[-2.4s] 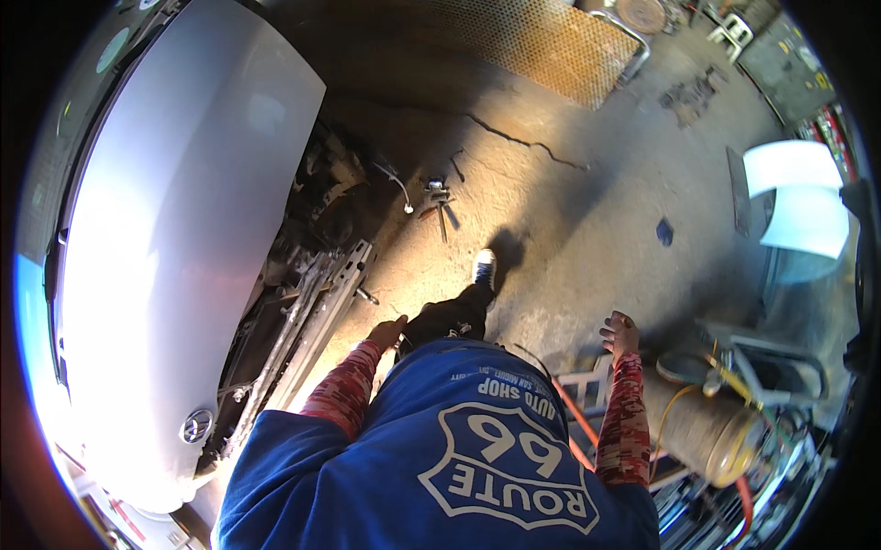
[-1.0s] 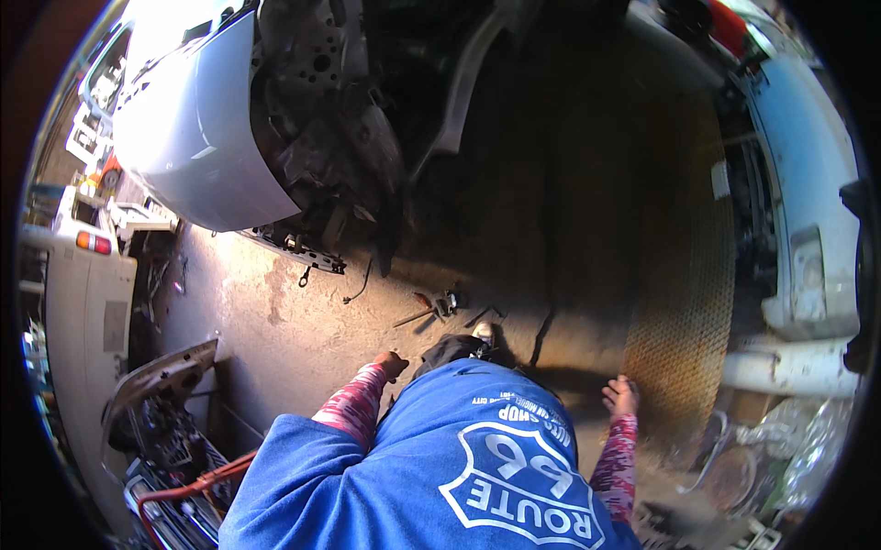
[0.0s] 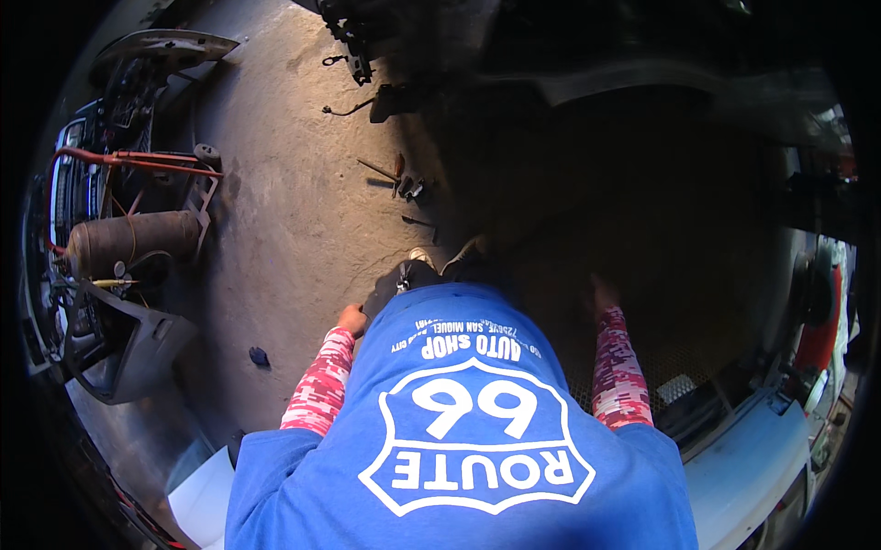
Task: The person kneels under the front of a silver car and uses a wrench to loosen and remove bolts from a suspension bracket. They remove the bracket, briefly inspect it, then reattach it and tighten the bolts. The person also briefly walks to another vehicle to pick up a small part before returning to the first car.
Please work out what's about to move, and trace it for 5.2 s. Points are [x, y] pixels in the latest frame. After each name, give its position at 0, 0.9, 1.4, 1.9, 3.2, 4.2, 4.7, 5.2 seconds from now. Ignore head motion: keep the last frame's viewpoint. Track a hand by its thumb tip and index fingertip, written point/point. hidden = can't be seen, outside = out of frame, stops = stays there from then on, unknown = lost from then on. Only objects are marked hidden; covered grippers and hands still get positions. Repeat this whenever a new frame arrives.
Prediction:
L-shaped metal socket wrench: [420, 224] [420, 224] [420, 224] [420, 224] [420, 224] [430, 215] [405, 215] [375, 83]
left hand: [368, 310]/[366, 308] [462, 310]/[458, 315] [422, 217]/[421, 223] [426, 192]/[412, 190] [478, 127]/[473, 119] [433, 211]/[423, 219] [405, 215]/[407, 215] [411, 103]/[408, 99]
right hand: [593, 275]/[590, 276] [557, 232]/[552, 232] [492, 82]/[503, 51] [498, 68]/[502, 46] [496, 65]/[499, 48] [505, 67]/[507, 47] [473, 146]/[483, 128] [458, 75]/[428, 102]

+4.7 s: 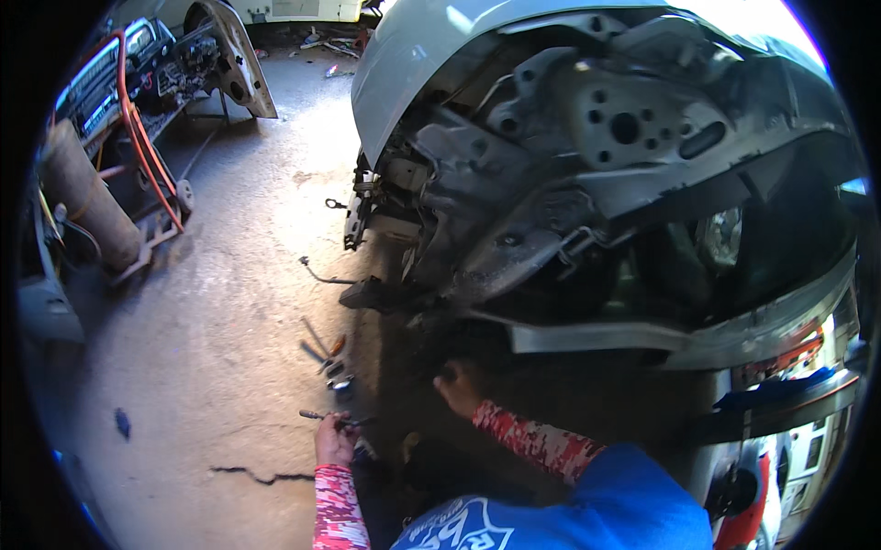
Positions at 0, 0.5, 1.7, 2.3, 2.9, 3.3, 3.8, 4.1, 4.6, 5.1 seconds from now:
L-shaped metal socket wrench: [335, 418] [402, 345] [459, 255] [460, 245] [497, 240] [466, 267] [467, 269] [464, 280] [467, 294] [471, 309]
left hand: [332, 413]/[335, 414] [427, 360]/[423, 350] [415, 285]/[375, 268] [465, 132]/[470, 87] [474, 290]/[437, 247] [437, 301]/[401, 287] [441, 294]/[419, 270] [445, 304]/[452, 268] [480, 348]/[484, 335] [417, 329]/[405, 326]
right hand: [433, 380]/[448, 362] [483, 339]/[438, 357] [511, 229]/[482, 242] [523, 220]/[499, 242] [540, 226]/[517, 246] [510, 220]/[491, 231] [519, 213]/[494, 236] [499, 219]/[474, 241] [506, 227]/[511, 242] [522, 275]/[495, 276]

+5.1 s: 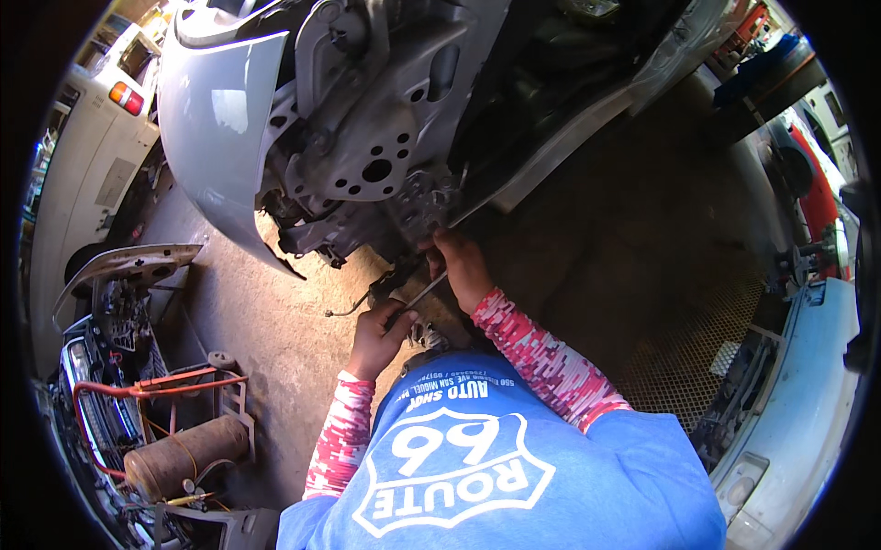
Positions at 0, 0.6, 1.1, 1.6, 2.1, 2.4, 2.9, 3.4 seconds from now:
L-shaped metal socket wrench: [424, 293] [396, 272] [387, 271] [401, 271] [415, 271] [423, 271] [412, 269] [399, 267]
left hand: [415, 315]/[409, 317] [390, 290]/[382, 293] [390, 297]/[364, 303] [423, 279]/[409, 276] [456, 261]/[454, 247] [428, 290]/[422, 282] [405, 293]/[394, 290] [395, 286]/[394, 292]
right hand: [435, 232]/[422, 245] [416, 210]/[404, 222] [389, 203]/[383, 223] [393, 202]/[385, 227] [412, 216]/[409, 234] [428, 220]/[415, 241] [445, 190]/[418, 224] [417, 197]/[393, 218]

